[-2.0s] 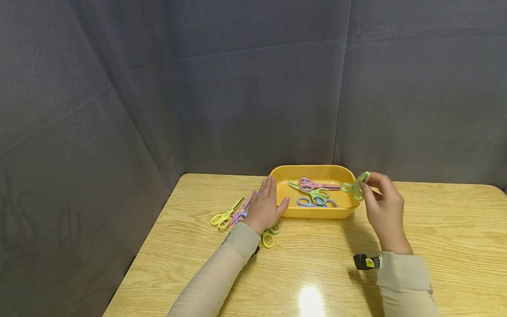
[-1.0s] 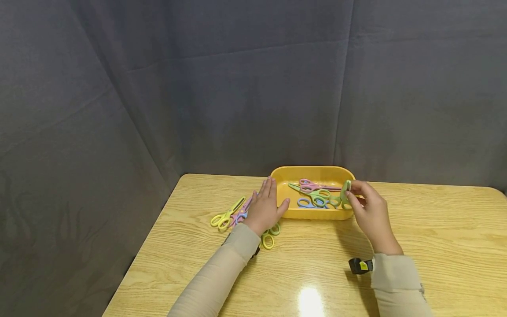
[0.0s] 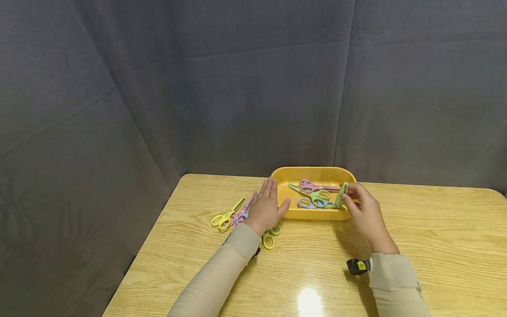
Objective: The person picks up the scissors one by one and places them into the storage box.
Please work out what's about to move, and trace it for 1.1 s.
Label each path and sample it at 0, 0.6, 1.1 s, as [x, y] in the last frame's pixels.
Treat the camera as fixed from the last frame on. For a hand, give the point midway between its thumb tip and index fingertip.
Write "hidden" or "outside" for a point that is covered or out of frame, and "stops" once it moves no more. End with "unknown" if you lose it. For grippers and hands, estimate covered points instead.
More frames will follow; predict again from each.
green craft scissors: [341, 197] [342, 193] [337, 186]
right hand: [337, 189] [336, 185] [334, 179]

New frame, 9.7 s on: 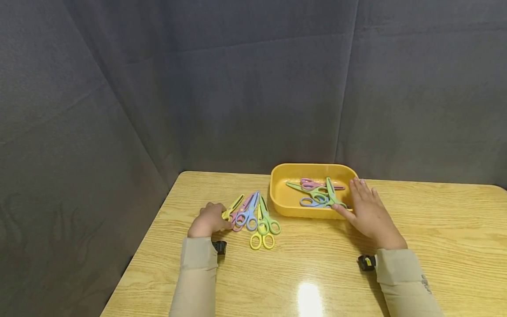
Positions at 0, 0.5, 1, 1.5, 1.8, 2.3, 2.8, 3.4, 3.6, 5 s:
yellow craft scissors: [228, 211] [228, 212] [227, 211] [227, 211] [227, 210] [231, 205] [239, 197] [248, 191] [252, 190] [273, 194]
left hand: [232, 215] [231, 215] [230, 217] [231, 216] [231, 214] [236, 208] [243, 201] [251, 196] [255, 195] [275, 199]

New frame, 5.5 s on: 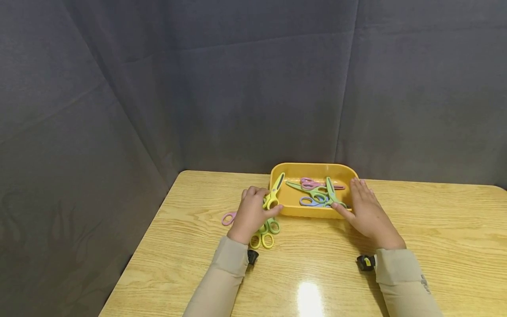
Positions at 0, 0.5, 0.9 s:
yellow craft scissors: [273, 193] [283, 186] [293, 184]
left hand: [276, 197] [284, 192] [292, 188]

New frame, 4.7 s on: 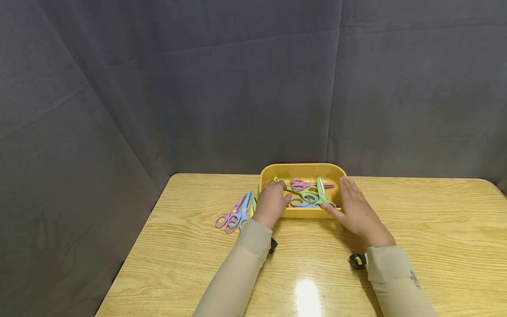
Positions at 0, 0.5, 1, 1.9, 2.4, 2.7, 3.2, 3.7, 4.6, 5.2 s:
yellow craft scissors: [276, 180] [277, 194] stops
green craft scissors: [254, 203] [254, 203] [254, 203] [254, 203] [254, 203] [263, 221] [261, 219] [260, 217] [258, 214] [255, 209]
left hand: [288, 190] [277, 187] [256, 187] [262, 209] [268, 223] [270, 225] [267, 225] [266, 222] [265, 217] [263, 213]

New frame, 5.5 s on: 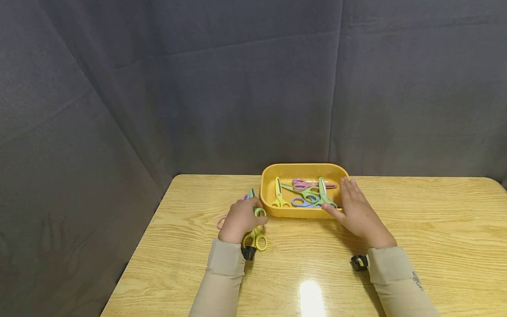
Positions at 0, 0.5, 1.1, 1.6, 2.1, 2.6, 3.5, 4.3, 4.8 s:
green craft scissors: [256, 207] [254, 200] [253, 192] [257, 186] [264, 186] [270, 186] [279, 182] [287, 184] [288, 184]
left hand: [264, 210] [264, 205] [264, 199] [269, 194] [274, 195] [279, 194] [287, 192] [294, 193] [295, 195]

